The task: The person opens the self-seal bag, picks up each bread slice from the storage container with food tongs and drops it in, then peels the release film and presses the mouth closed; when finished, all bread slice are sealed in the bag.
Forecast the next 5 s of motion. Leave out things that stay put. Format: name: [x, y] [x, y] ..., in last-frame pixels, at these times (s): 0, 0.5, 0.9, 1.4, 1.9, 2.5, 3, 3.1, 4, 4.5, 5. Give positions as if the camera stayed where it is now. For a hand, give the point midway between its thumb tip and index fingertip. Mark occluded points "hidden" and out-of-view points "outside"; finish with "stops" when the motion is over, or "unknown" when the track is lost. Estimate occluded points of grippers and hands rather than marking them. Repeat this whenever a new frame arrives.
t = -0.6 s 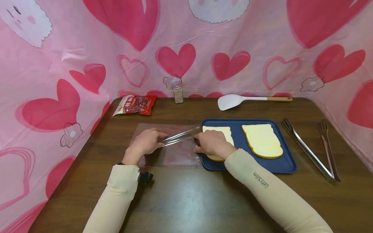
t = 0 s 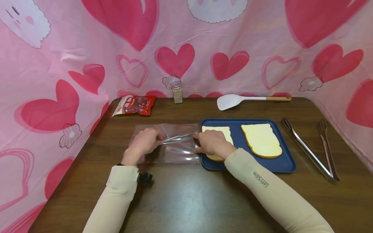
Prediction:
metal food tongs: [317, 150] [317, 150] [317, 150] [317, 150] [317, 150] [317, 150] [317, 150] [317, 150] [313, 141] [310, 135] [261, 158]
left hand: [161, 144] [159, 140] [153, 133] [150, 130] [154, 135] stops
right hand: [194, 146] [194, 146] [194, 146] [194, 146] [194, 143] [249, 124] [316, 143] [319, 148] unknown

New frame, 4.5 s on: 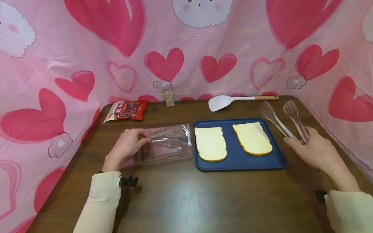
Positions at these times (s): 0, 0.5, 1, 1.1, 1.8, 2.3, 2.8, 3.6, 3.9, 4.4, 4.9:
white bread slice: [210, 144] [210, 144] [210, 144] [210, 144] [214, 142] [215, 141] [215, 141] [212, 138] [209, 138] [202, 140] [201, 142]
metal food tongs: [293, 131] [248, 155] [232, 168] [231, 168] [235, 166] [235, 164] [235, 163] [235, 163] [234, 162] [236, 157] [237, 156]
right hand: [298, 138] [252, 158] [238, 172] [237, 172] [241, 170] [239, 167] [238, 168] [238, 170] [241, 173] [243, 165] [243, 162]

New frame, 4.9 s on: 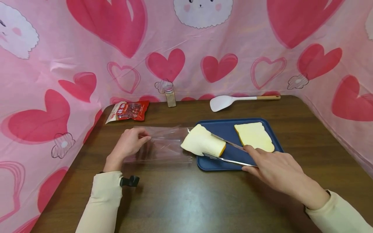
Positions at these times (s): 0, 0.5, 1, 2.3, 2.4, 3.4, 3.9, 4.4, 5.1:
white bread slice: [203, 142] [196, 145] [193, 145] [189, 142] [189, 142] [178, 142] [172, 142] [168, 145] [161, 144]
metal food tongs: [238, 155] [233, 152] [230, 150] [226, 142] [226, 141] [217, 142] [209, 142] [205, 144] [197, 142]
right hand: [244, 161] [238, 157] [236, 152] [232, 144] [231, 144] [221, 144] [213, 144] [209, 145] [201, 143]

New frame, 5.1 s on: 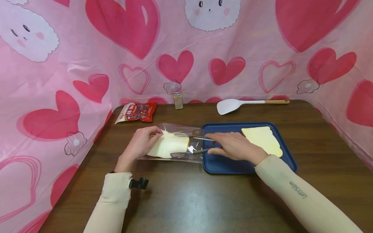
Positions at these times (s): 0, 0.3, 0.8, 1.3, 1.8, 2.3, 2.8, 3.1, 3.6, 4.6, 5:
white bread slice: [168, 146] [167, 146] [167, 145] [166, 145] [166, 142] [163, 142] [165, 145] [164, 146] [162, 146] stops
metal food tongs: [204, 145] [203, 146] [203, 145] [199, 145] [199, 144] [196, 144] [197, 146] [197, 147] [195, 147] [191, 147] [190, 147]
right hand: [208, 146] [205, 146] [205, 146] [202, 145] [202, 146] [199, 146] [200, 147] [200, 148] [198, 147] [193, 148] [193, 148]

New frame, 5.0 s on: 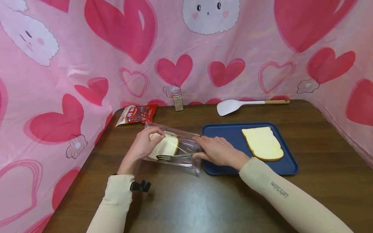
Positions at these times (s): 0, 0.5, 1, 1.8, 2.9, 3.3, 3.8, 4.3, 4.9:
metal food tongs: [190, 148] [189, 148] [190, 148] [203, 144] [257, 142] [281, 152] [282, 159] stops
right hand: [193, 150] [191, 149] [193, 150] [208, 145] [266, 147] [293, 157] [294, 165] [291, 170] [290, 173]

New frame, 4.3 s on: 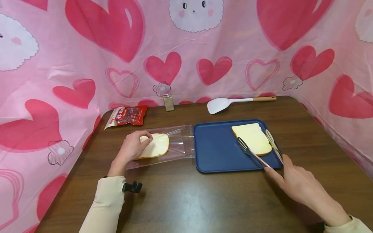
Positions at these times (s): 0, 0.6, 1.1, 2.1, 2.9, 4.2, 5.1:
white bread slice: [252, 139] [252, 139] [251, 139] [241, 138] [209, 137] [190, 142] [183, 141]
metal food tongs: [269, 156] [270, 157] [269, 158] [268, 158] [241, 148] [221, 139] [215, 139]
right hand: [279, 164] [278, 167] [277, 167] [277, 168] [252, 152] [229, 142] [222, 141]

